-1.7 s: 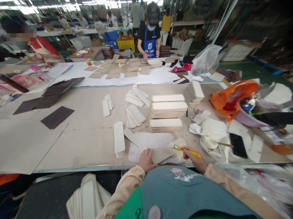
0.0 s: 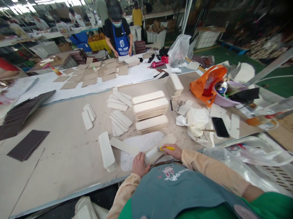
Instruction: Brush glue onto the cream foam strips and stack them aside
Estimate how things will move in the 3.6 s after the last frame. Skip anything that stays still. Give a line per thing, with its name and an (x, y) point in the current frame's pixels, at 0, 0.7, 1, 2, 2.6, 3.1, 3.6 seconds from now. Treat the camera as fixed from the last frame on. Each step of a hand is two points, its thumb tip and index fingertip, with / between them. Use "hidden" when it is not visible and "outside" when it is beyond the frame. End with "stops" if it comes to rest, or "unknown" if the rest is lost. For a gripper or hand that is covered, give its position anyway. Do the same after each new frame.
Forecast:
yellow-handled glue brush: (165, 148) (167, 149) (157, 156) (181, 142) (183, 139) (192, 142) (198, 144)
left hand: (149, 165)/(145, 154) (149, 165)/(145, 154) (149, 166)/(146, 154) (149, 164)/(145, 154) (150, 167)/(145, 154) (120, 148)/(118, 140) (111, 140)/(115, 137)
right hand: (164, 149)/(162, 150) (165, 150)/(163, 151) (155, 158)/(154, 160) (178, 142)/(176, 143) (179, 139)/(177, 139) (189, 142)/(187, 138) (197, 144)/(193, 141)

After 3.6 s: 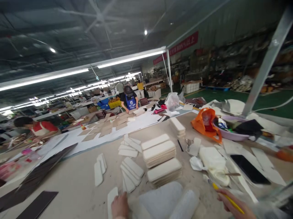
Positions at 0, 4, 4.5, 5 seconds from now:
yellow-handled glue brush: (224, 195) (214, 187) (208, 190) (199, 187)
thin cream insert strip: (135, 208) (202, 207) outside (183, 212)
right hand: (222, 195)/(217, 190) (212, 194)/(213, 194) (207, 200)/(210, 196) (195, 194)/(199, 191)

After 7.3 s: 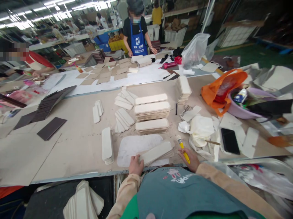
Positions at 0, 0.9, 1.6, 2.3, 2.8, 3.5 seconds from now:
yellow-handled glue brush: (184, 151) (186, 151) (180, 139) (174, 132) (173, 134) (176, 135)
thin cream insert strip: (156, 153) (157, 154) (161, 149) (156, 135) (155, 138) (144, 134)
rounded cream foam strip: (156, 153) (157, 154) (162, 150) (156, 135) (155, 138) (144, 135)
left hand: (142, 160)/(140, 156) (142, 160)/(140, 157) (154, 135)/(150, 127) (150, 125)/(149, 122) (147, 129)/(145, 125) (132, 128)/(129, 129)
right hand: (181, 154)/(182, 155) (183, 156)/(184, 156) (175, 148)/(179, 143) (168, 138)/(174, 136) (167, 140)/(173, 137) (170, 140)/(175, 136)

